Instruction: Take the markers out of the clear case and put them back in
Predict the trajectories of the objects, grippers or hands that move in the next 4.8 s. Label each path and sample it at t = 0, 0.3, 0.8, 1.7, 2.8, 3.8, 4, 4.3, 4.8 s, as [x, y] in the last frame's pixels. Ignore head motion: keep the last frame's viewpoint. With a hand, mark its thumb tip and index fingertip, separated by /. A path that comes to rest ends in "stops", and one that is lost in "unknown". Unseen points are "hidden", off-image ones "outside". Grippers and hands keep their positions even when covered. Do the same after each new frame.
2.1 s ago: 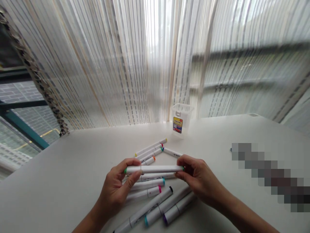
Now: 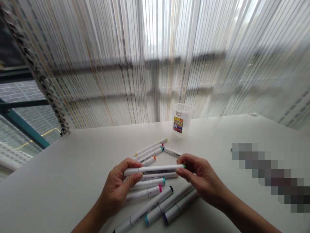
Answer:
left hand: [139, 171]/[139, 169] [139, 170]/[139, 168] [136, 169]/[137, 164] [139, 170]/[139, 166] [136, 167]/[137, 166] [139, 171]/[140, 166] [139, 171]/[139, 166] [138, 171]/[136, 167] [134, 167]/[134, 163]
right hand: [175, 168]/[182, 171] [175, 169]/[181, 170] [177, 160]/[185, 173] [175, 168]/[181, 179] [175, 167]/[178, 174] [177, 161]/[184, 174] [173, 167]/[181, 173] [173, 168]/[179, 173] [175, 165]/[181, 170]

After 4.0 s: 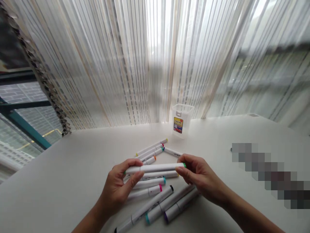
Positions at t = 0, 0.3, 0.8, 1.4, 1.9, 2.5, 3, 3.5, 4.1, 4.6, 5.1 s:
white marker with green ends: [155, 168] [154, 169] [156, 165] [157, 164] [156, 170] [155, 170] [156, 170] [161, 162] [162, 160] [186, 142] [182, 105]
left hand: [141, 170]/[141, 166] [140, 170]/[138, 167] [135, 166]/[135, 163] [133, 165]/[136, 160] [141, 173]/[142, 167] [140, 173]/[141, 167] [143, 172]/[143, 167] [138, 168]/[139, 163] [135, 165]/[136, 162] [142, 169]/[144, 173] [142, 173]/[144, 177]
right hand: [174, 166]/[181, 172] [173, 167]/[179, 172] [176, 163]/[181, 169] [176, 164]/[182, 169] [177, 160]/[186, 177] [177, 160]/[186, 178] [173, 167]/[180, 172] [180, 157]/[184, 163] [181, 154]/[187, 164] [206, 133]/[205, 134] [186, 95]/[184, 98]

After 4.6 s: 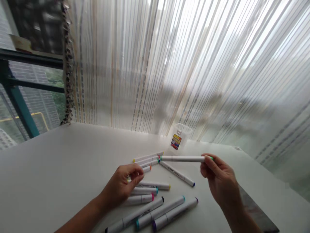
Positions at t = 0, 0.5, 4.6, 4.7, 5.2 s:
white marker with green ends: [186, 159] [184, 126] [183, 149] stops
right hand: [204, 155]/[202, 155] [189, 118]/[187, 120] outside [212, 205]/[210, 214] [176, 178]/[172, 179]

